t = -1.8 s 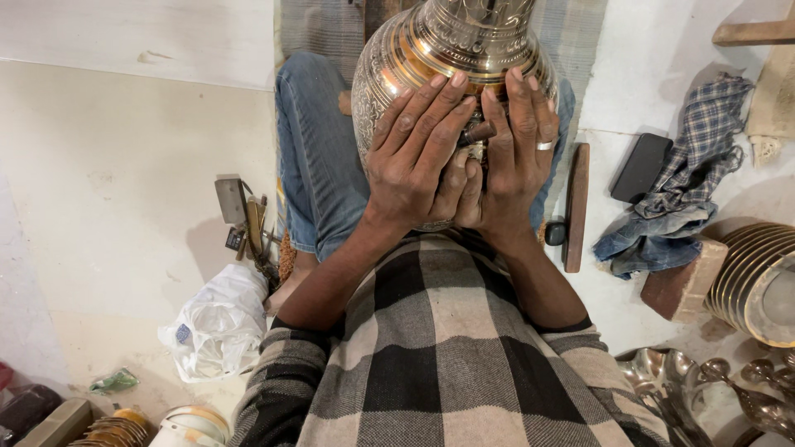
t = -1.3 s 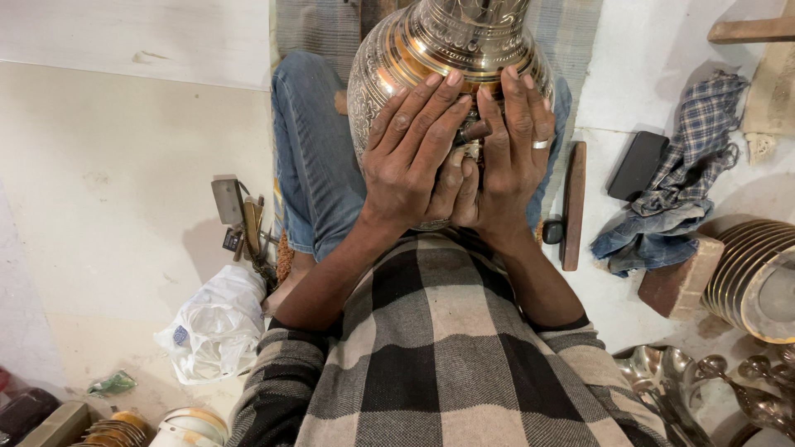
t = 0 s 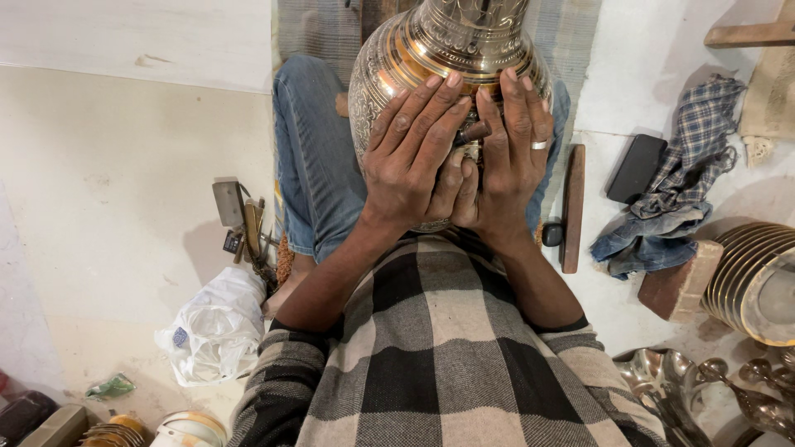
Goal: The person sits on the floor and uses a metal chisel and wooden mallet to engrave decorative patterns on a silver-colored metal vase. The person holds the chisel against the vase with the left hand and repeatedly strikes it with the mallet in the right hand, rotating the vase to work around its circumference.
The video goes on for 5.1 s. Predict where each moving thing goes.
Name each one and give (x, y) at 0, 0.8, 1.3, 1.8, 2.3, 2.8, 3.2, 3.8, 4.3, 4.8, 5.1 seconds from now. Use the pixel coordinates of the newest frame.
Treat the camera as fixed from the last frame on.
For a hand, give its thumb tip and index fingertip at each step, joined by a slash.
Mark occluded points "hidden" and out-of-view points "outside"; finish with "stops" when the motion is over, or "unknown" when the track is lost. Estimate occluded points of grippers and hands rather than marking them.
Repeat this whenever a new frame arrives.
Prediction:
dark-handled metal chisel: (467, 134) (468, 136) (387, 69) outside outside outside outside outside outside outside outside
wooden stick mallet: (573, 209) (573, 209) (573, 209) (597, 166) (703, 93) outside hidden hidden hidden hidden hidden
left hand: (454, 147)/(462, 97) (454, 152)/(461, 101) (396, 80)/(403, 45) outside outside outside outside outside outside outside outside
right hand: (469, 155)/(487, 94) (472, 160)/(488, 96) (567, 156)/(585, 125) (569, 183)/(597, 179) (564, 166)/(576, 151) (639, 65)/(676, 65) (707, 27)/(754, 5) (747, 9)/outside outside outside outside

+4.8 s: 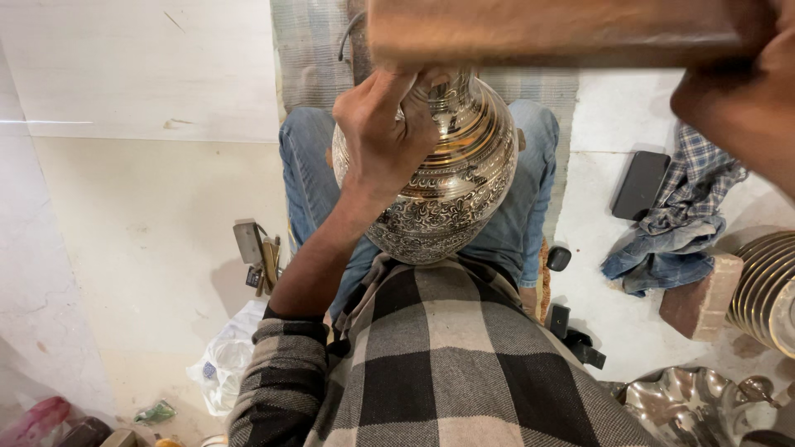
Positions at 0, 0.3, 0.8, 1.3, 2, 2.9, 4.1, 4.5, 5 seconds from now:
dark-handled metal chisel: (442, 56) (440, 60) (447, 46) (445, 53) (450, 44) (448, 42) stops
wooden stick mallet: (571, 31) (552, 26) (686, 12) (518, 5) hidden hidden (491, 46) (634, 21) (669, 29)
left hand: (418, 67)/(437, 37) (412, 73)/(422, 33) (408, 74)/(431, 25) (412, 75)/(428, 23) (416, 70)/(432, 21) (410, 62)/(433, 17) (395, 79)/(426, 10) (388, 76)/(425, 24) (394, 77)/(423, 22)
right hand: (648, 79)/(663, 65) (653, 78)/(662, 68) (653, 72)/(658, 63) (667, 66)/(659, 49) (612, 52)/(613, 17) (622, 65)/(613, 36) (655, 79)/(643, 49) (664, 56)/(666, 50) (702, 34)/(699, 36)

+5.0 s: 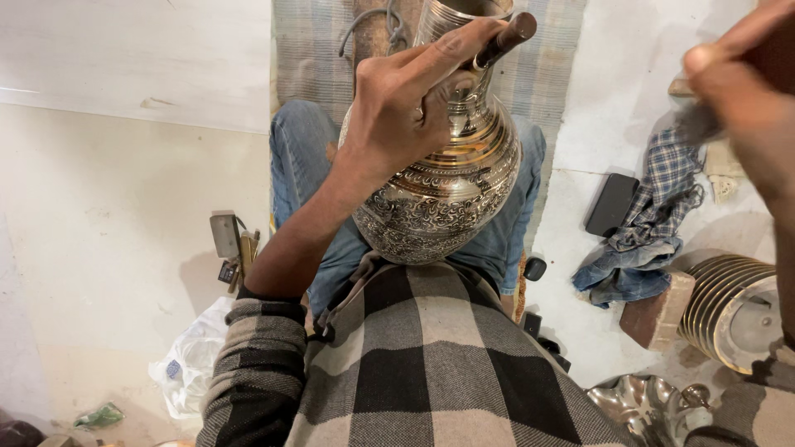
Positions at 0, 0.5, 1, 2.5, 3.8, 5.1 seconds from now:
dark-handled metal chisel: (496, 46) (494, 48) (496, 51) (486, 59) (484, 62) (484, 69)
wooden stick mallet: (768, 62) (770, 49) (664, 47) (744, 58) (723, 75) (623, 110)
left hand: (434, 79)/(484, 29) (434, 69)/(484, 26) (443, 67)/(490, 27) (430, 81)/(476, 32) (424, 76)/(480, 31) (436, 57)/(484, 44)
right hand: (713, 72)/(709, 73) (688, 85)/(690, 87) (668, 85)/(687, 86) (673, 105)/(681, 105) (634, 89)/(658, 80) (645, 171)/(663, 169)

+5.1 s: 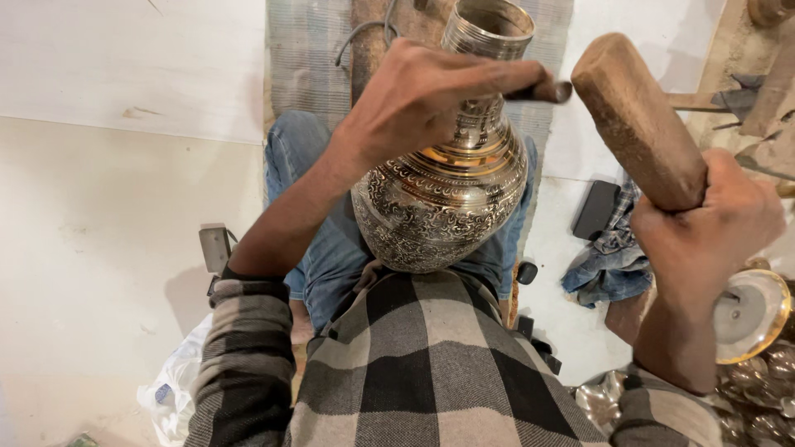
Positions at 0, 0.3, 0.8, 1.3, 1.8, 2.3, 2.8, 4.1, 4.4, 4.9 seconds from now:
dark-handled metal chisel: (528, 91) (513, 54) (530, 94) (528, 104) (530, 103) (528, 106) (524, 101) (526, 94) (526, 87) (521, 79)
wooden stick mallet: (643, 128) (591, 163) (566, 176) (619, 171) (648, 153) (663, 146) (707, 175) (709, 130) (728, 146) (736, 97)
left hand: (476, 77)/(535, 68) (483, 83)/(505, 41) (483, 73)/(537, 70) (478, 72)/(540, 78) (474, 74)/(537, 75) (478, 74)/(538, 82) (461, 77)/(533, 72) (464, 77)/(532, 66) (453, 88)/(527, 57) (459, 74)/(531, 46)
right hand: (665, 184)/(683, 182) (538, 203)/(550, 202) (520, 215)/(540, 202) (593, 199)/(609, 187) (602, 185)/(613, 185) (610, 171)/(625, 176) (612, 166)/(635, 162) (638, 154)/(658, 159) (639, 151)/(658, 141) (641, 140)/(660, 128)

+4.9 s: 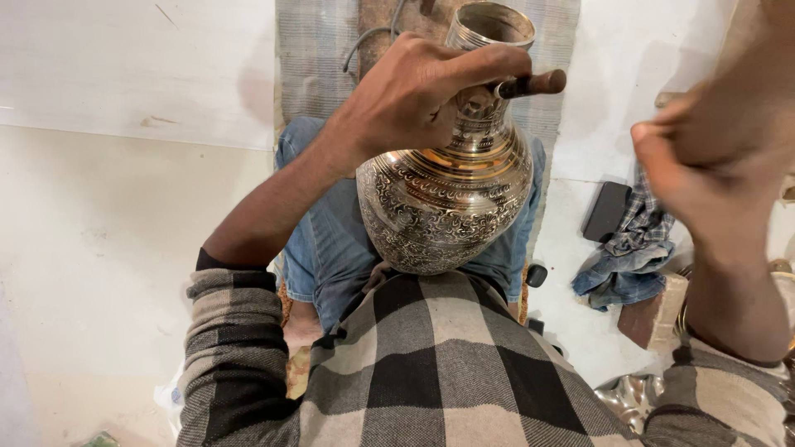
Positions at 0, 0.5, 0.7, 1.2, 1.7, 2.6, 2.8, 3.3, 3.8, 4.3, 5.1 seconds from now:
dark-handled metal chisel: (522, 87) (518, 86) (520, 89) (515, 84) (500, 89) (508, 80) (505, 76) (504, 79) (506, 71) (485, 49) (510, 71)
wooden stick mallet: (739, 102) (742, 76) (674, 69) (696, 59) (564, 66) (587, 52) (577, 49) (574, 46) (592, 56) (571, 143) (702, 115)
left hand: (461, 83)/(530, 56) (446, 80)/(520, 58) (442, 83)/(520, 61) (440, 83)/(511, 57) (452, 79)/(510, 62) (446, 77)/(515, 51) (459, 78)/(501, 54) (443, 76)/(511, 41) (455, 58)/(510, 37) (476, 63)/(481, 38) (467, 80)/(491, 59)
right hand: (644, 145)/(662, 133) (641, 116)/(653, 113) (648, 121)/(669, 117) (639, 109)/(657, 105) (629, 113)/(653, 103) (622, 103)/(656, 82) (643, 109)/(675, 97) (628, 105)/(653, 91) (652, 121)/(670, 97) (538, 172)/(555, 147) (683, 155)/(687, 155)

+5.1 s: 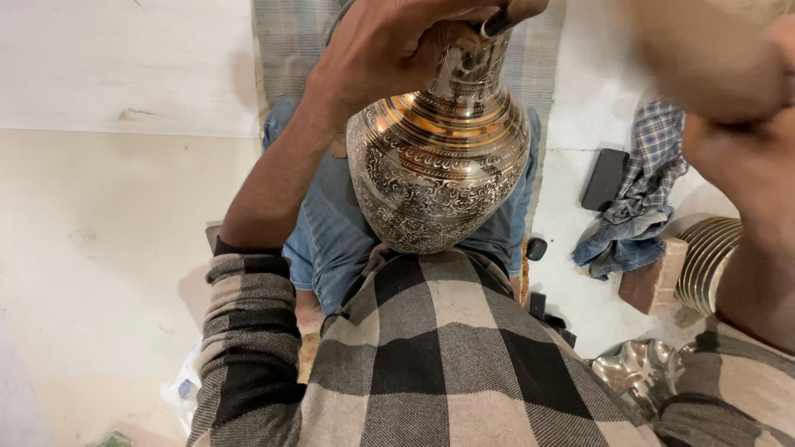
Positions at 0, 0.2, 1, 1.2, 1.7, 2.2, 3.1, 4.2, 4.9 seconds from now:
dark-handled metal chisel: (503, 20) (505, 11) (507, 19) (509, 21) (511, 21) (514, 20) (518, 19) (524, 7) (521, 8)
wooden stick mallet: (708, 56) (767, 70) (680, 25) (752, 83) (761, 72) (661, 25) (768, 29) (708, 0) (736, 6)
left hand: (457, 34)/(482, 6) (448, 24)/outside (450, 22)/outside (443, 15)/outside (463, 17)/outside (467, 29)/(506, 1) (465, 11)/outside (456, 1)/outside (470, 7)/outside
right hand: (689, 102)/(692, 102) (706, 84)/(707, 82) (700, 86)/(710, 64) (703, 77)/(710, 66) (717, 73)/(732, 63) (702, 98)/(719, 89) (711, 89)/(724, 64) (723, 51)/(738, 34) (684, 60)/(698, 38)

